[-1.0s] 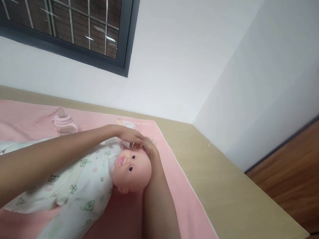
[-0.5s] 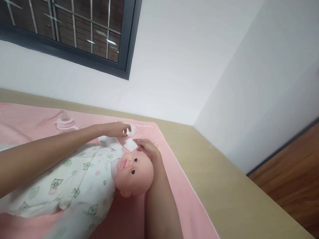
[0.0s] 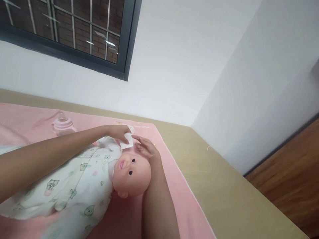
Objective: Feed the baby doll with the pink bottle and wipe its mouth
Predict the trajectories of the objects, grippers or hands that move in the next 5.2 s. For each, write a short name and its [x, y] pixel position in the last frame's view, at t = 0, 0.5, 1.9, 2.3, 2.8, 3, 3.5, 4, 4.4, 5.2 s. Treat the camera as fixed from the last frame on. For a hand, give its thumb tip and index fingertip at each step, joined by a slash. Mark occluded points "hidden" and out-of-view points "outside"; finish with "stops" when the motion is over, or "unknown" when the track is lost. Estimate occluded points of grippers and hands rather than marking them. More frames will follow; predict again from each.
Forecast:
white folded wipe: [127, 141] [114, 144] [113, 162] [115, 160] [117, 156] [118, 155] [119, 156] [119, 158] [119, 161] [114, 162]
left hand: [130, 144]/[126, 140] [120, 148]/[119, 147] [115, 164]/[116, 166] [115, 159]/[117, 162] [119, 156]/[121, 159] [119, 155]/[121, 160] [118, 155]/[120, 159] [118, 157]/[122, 161] [118, 159]/[122, 164] [117, 162]/[117, 165]
right hand: [140, 139]/[133, 137] [143, 136]/[139, 133] [138, 138]/[136, 135] stops

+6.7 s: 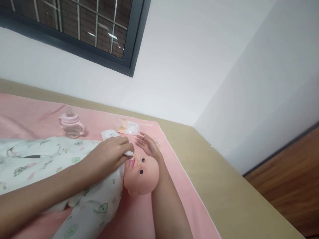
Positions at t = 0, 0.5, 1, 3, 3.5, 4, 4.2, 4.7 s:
white folded wipe: [129, 153] [129, 154] [130, 158] [137, 141] stops
pink baby bottle: [71, 123] [71, 123] [71, 123] [71, 123] [71, 123] [70, 122] [71, 117] [89, 114]
clear bottle cap: [159, 143] [159, 143] [159, 143] hidden [155, 140] [156, 142] [157, 142] [162, 126]
right hand: [143, 137]/[141, 133] [143, 136]/[141, 133] [143, 136]/[141, 133] [145, 139]/[142, 139] [156, 142]/[157, 136] [156, 145]/[161, 137] [156, 145]/[162, 137] [157, 126]/[165, 121]

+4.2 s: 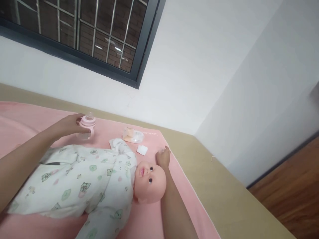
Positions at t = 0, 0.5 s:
pink baby bottle: [87, 127] [106, 125]
clear bottle cap: [161, 151] [167, 136]
left hand: [92, 128]/[90, 121] [110, 131]/[110, 124]
right hand: [160, 153]/[165, 146] [163, 136]/[169, 131]

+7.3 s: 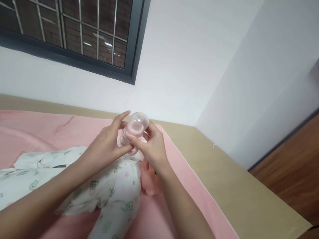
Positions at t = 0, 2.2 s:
pink baby bottle: [131, 135] [89, 129]
clear bottle cap: [139, 121] [168, 144]
left hand: [135, 141]/[131, 113] [137, 143]/[140, 138]
right hand: [126, 135]/[133, 122] [168, 142]/[166, 141]

